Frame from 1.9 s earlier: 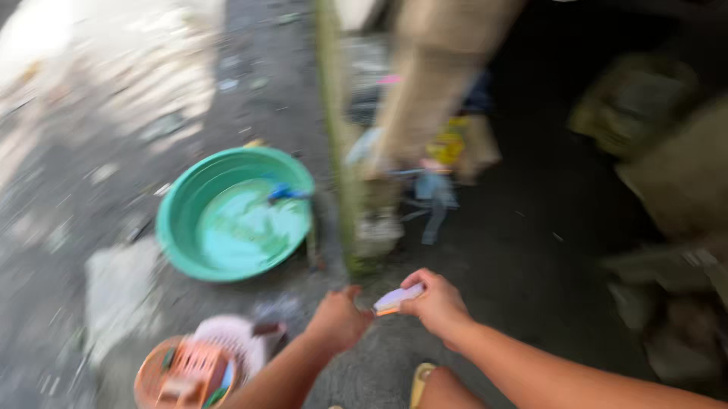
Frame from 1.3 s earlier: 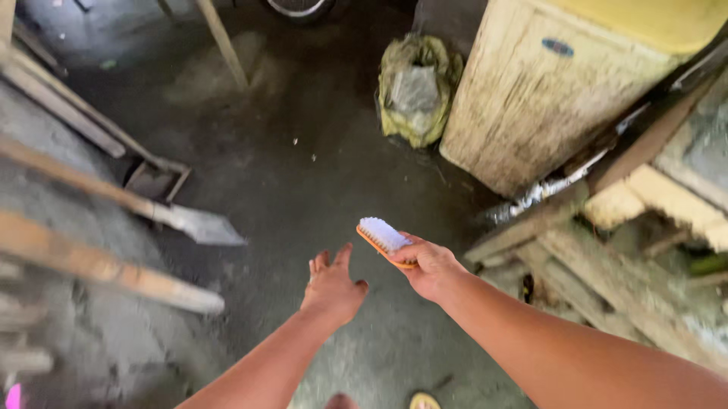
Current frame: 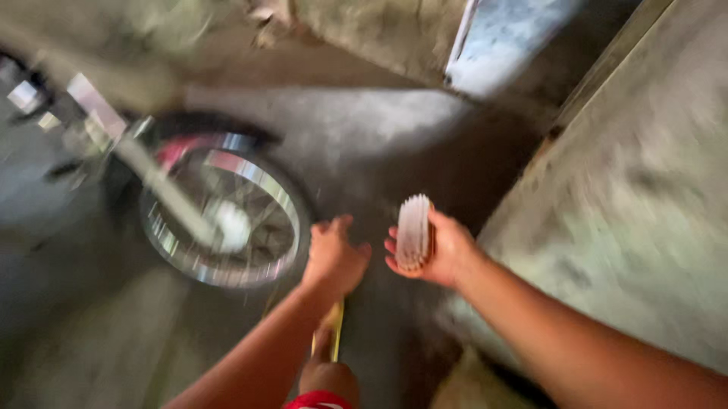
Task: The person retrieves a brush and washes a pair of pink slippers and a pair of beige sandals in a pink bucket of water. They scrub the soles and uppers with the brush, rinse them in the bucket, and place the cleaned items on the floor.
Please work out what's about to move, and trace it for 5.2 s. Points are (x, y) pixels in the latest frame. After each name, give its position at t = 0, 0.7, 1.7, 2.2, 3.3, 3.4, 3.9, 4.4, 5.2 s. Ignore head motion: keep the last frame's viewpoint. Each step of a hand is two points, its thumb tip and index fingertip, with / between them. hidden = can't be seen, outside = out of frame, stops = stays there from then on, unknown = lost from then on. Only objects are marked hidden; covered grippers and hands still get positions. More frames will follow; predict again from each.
orange scrub brush with white bristles: (414, 234) (501, 6) outside outside outside outside outside outside outside
left hand: (367, 248)/(346, 216) outside outside outside outside outside outside outside outside
right hand: (429, 203)/(400, 214) outside outside outside outside outside outside outside outside

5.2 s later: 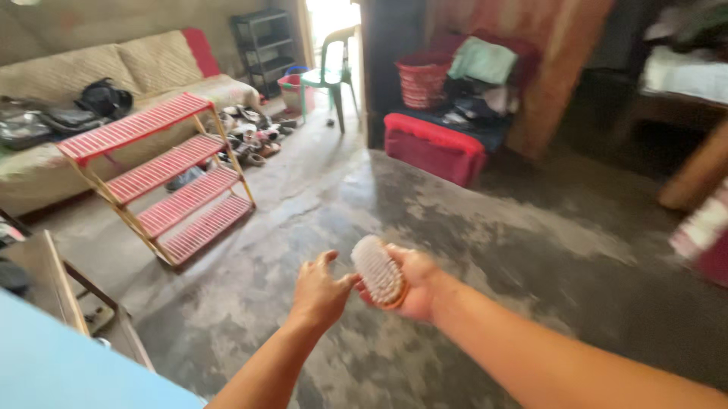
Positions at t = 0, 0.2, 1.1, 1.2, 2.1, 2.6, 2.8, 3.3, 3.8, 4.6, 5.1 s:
orange scrub brush with white bristles: (379, 272) (348, 192) (283, 69) (281, 65) (278, 39) (280, 33) (280, 33) (281, 36) (289, 55) (308, 102) (304, 97)
pink textured slipper: hidden hidden hidden hidden (296, 88) (296, 88) (296, 88) (296, 88) (296, 88) (302, 103) (298, 95)
left hand: (356, 277)/(331, 253) (332, 195)/(314, 180) (274, 70)/(267, 69) (272, 67)/(267, 66) (267, 35)/(265, 35) (266, 26)/(263, 27) (270, 27)/(268, 29) (273, 34)/(272, 36) (279, 47)/(277, 51) (300, 104)/(299, 108) (301, 95)/(298, 98)
right hand: (388, 245)/(360, 258) (356, 175)/(336, 181) (284, 63)/(275, 65) (283, 59)/(274, 61) (280, 34)/(274, 39) (281, 30)/(276, 33) (282, 30)/(277, 32) (284, 34)/(280, 36) (289, 52)/(287, 56) (303, 102)/(303, 102) (301, 95)/(299, 97)

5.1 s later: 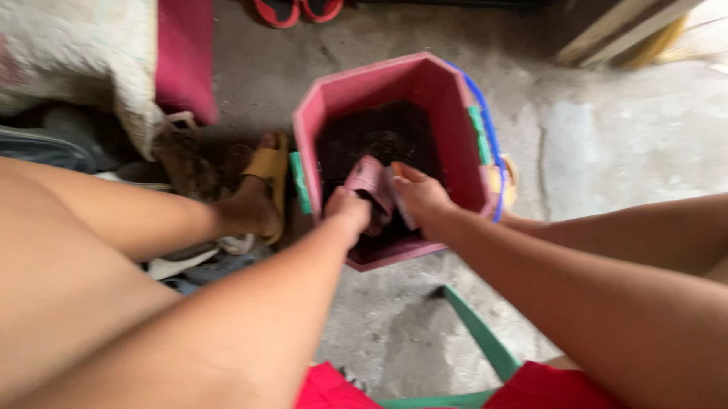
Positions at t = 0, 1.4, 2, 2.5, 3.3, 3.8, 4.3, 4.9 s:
orange scrub brush with white bristles: (398, 195) (383, 191) (389, 197) (421, 178) (385, 163) (409, 151) (428, 161) (433, 170)
pink textured slipper: (369, 191) (376, 164) (373, 156) (372, 173) (377, 189) (396, 188) (385, 181) (377, 188)
left hand: (372, 210)/(361, 200) (367, 170)/(382, 178) (361, 168)/(371, 171) (359, 189)/(353, 183) (396, 183)/(384, 174) (368, 173)/(387, 156) (372, 182)/(374, 164) (353, 153)/(383, 166)
right hand: (394, 180)/(387, 170) (383, 189)/(387, 188) (380, 199)/(394, 188) (404, 177)/(407, 184) (391, 167)/(396, 152) (393, 152)/(396, 146) (431, 135)/(426, 157) (421, 154)/(420, 172)

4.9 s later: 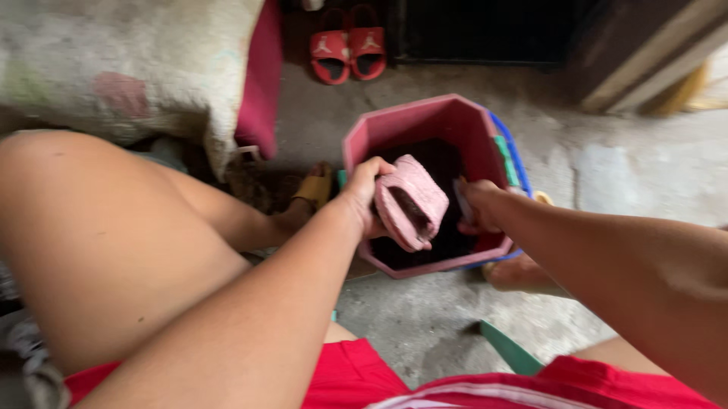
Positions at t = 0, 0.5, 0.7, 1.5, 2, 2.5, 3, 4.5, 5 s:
orange scrub brush with white bristles: (462, 199) (415, 183) (418, 182) (435, 187) (415, 164) (452, 183) (490, 161) (423, 193) (450, 184)
pink textured slipper: (409, 202) (404, 218) (403, 223) (395, 209) (404, 212) (422, 204) (447, 161) (408, 142) (454, 161)
left hand: (390, 169)/(415, 184) (396, 184)/(418, 199) (391, 190)/(409, 205) (384, 171)/(405, 187) (397, 170)/(419, 188) (412, 157)/(438, 184) (464, 104)/(473, 155) (429, 141)/(414, 162) (418, 168)/(418, 176)
right hand: (451, 183)/(450, 200) (428, 186)/(430, 186) (425, 184)/(425, 182) (442, 177)/(449, 203) (433, 171)/(429, 169) (449, 163)/(448, 188) (495, 131)/(477, 176) (417, 192)/(421, 206) (418, 173)/(433, 188)

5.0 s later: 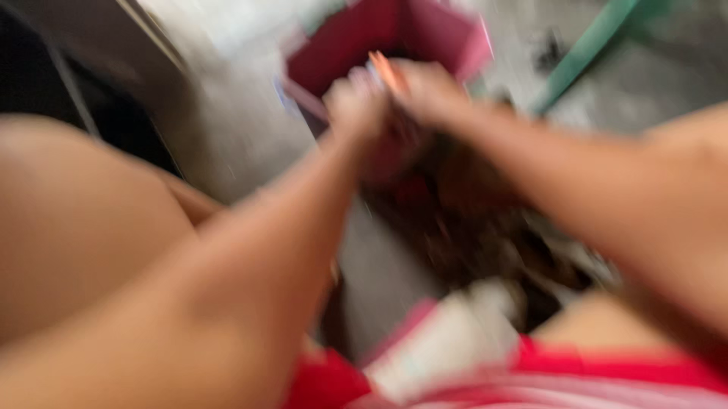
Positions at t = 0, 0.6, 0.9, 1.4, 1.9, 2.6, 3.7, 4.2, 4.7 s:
orange scrub brush with white bristles: (386, 75) (396, 120) (389, 159) hidden hidden (388, 215) (437, 126) (395, 188) (378, 166)
pink textured slipper: (364, 82) (380, 136) (378, 182) (396, 253) (352, 208) (366, 180) (371, 198) (344, 188) (341, 188)
left hand: (390, 107)/(386, 122) (385, 130)/(367, 156) (388, 173)/(375, 202) (386, 227)/(403, 251) (355, 209)/(366, 211) (362, 195)/(373, 190) (351, 187)/(363, 187) (317, 181)/(316, 184) (308, 174)/(299, 180)
right hand: (391, 111)/(389, 102) (392, 132)/(389, 114) (389, 173)/(391, 162) (382, 228)/(400, 221) (382, 211)/(392, 225) (386, 228)/(375, 212) (436, 118)/(438, 124) (392, 187)/(382, 190) (388, 178)/(370, 168)

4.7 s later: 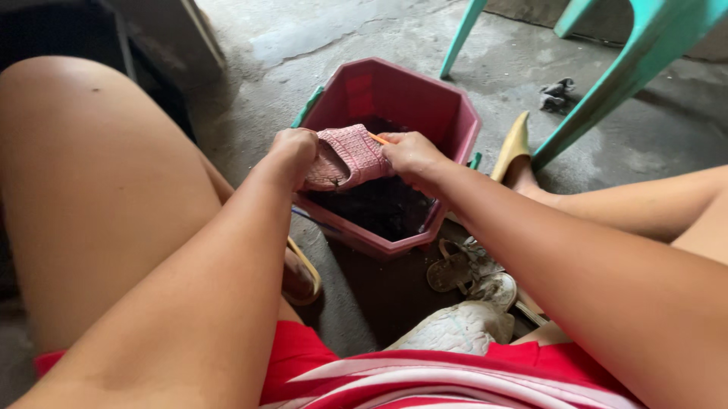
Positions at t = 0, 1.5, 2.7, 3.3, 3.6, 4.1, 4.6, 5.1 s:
orange scrub brush with white bristles: (380, 141) (373, 146) (376, 183) (381, 172) (392, 113) (359, 145) (408, 180) (384, 139)
pink textured slipper: (345, 158) (356, 178) (373, 175) (371, 159) (375, 153) (353, 140) (364, 162) (388, 182)
left hand: (316, 141)/(307, 147) (339, 146)/(346, 145) (342, 159)/(384, 172) (345, 153)/(378, 157) (349, 138)/(387, 144) (338, 150)/(371, 154) (354, 142)/(374, 150) (376, 157)/(387, 164)
right hand: (388, 152)/(373, 142) (386, 153)/(381, 145) (383, 184)/(368, 173) (377, 180)/(388, 182) (387, 121)/(401, 134) (366, 157)/(363, 140) (399, 162)/(397, 176) (376, 142)/(374, 131)

